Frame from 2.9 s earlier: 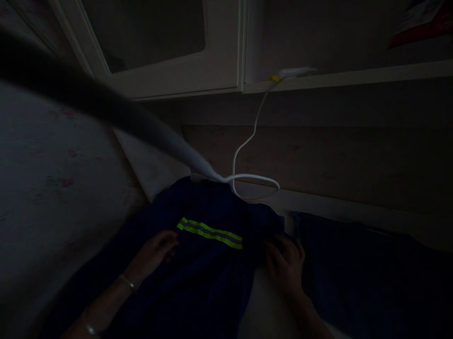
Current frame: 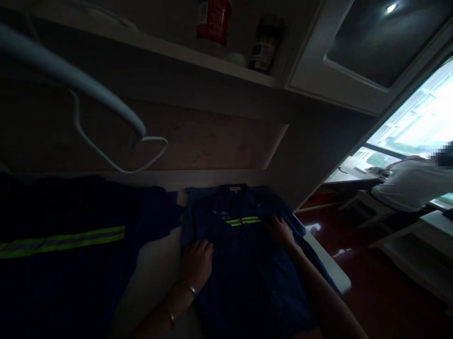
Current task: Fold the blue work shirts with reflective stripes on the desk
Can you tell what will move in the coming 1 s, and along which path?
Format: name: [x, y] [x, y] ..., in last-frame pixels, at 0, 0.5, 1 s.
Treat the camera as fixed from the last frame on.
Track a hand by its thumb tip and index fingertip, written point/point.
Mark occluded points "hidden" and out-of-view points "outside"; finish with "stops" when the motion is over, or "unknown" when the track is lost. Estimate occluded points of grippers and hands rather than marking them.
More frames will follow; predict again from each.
navy work shirt with reflective stripe and chest logo: [248, 268] [230, 279] [208, 325]
left hand: [213, 249]/[215, 246] [80, 262]/[84, 249] [86, 326]/[104, 301]
right hand: [268, 222]/[271, 215] [325, 221]/[323, 222] [258, 249]/[257, 238]

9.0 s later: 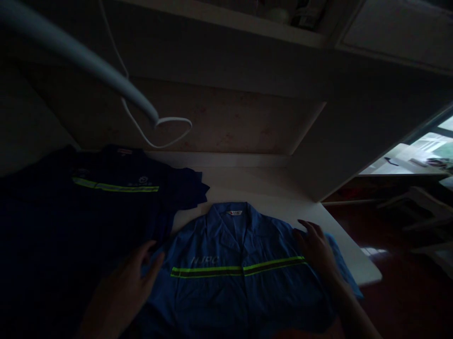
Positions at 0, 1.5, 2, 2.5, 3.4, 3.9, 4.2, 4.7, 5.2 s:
lighter blue work shirt with reflective stripe: [244, 297] hidden [89, 227] [112, 224] [81, 229] stops

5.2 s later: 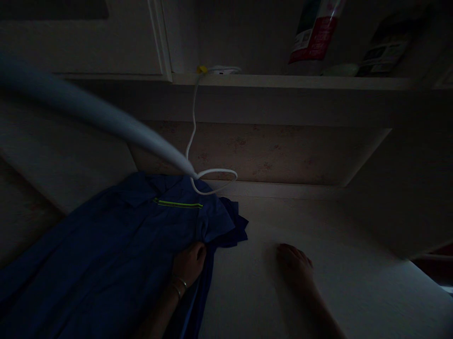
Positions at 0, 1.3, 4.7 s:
lighter blue work shirt with reflective stripe: [133, 256] [133, 256] [265, 299]
right hand: [282, 255]/[277, 249] [282, 255]/[277, 249] outside

